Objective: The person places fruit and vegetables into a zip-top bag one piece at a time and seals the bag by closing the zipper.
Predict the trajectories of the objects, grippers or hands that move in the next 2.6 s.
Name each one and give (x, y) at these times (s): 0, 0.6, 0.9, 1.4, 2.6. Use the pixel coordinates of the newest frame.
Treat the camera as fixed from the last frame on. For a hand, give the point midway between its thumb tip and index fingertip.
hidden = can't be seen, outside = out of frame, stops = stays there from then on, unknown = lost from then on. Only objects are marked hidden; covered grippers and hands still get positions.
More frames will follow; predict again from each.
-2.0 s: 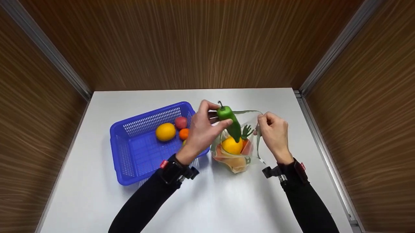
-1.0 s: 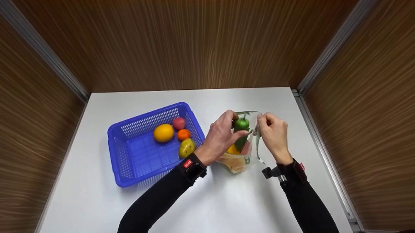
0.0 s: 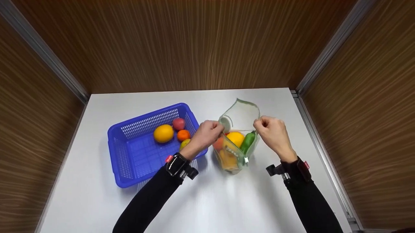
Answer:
left hand: (225, 130) (229, 123) (223, 124) (224, 125) (213, 118)
right hand: (264, 124) (266, 126) (266, 125) (261, 109) (267, 106)

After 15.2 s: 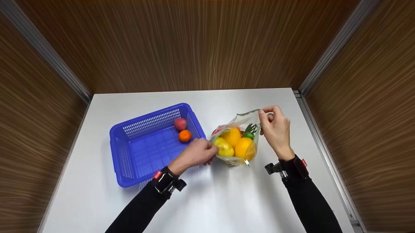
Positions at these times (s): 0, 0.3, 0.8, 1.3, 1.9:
yellow-green pear: (224, 148) (225, 136) (228, 135) (220, 137) (216, 130)
large yellow orange: (245, 149) (245, 148) (244, 149) (235, 153) (232, 148)
left hand: (219, 151) (221, 134) (229, 121) (225, 121) (213, 116)
right hand: (264, 110) (264, 115) (262, 116) (254, 117) (265, 115)

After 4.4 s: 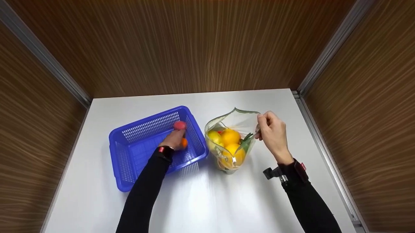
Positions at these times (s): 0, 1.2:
small tangerine: (184, 142) (191, 111)
left hand: (187, 139) (198, 109)

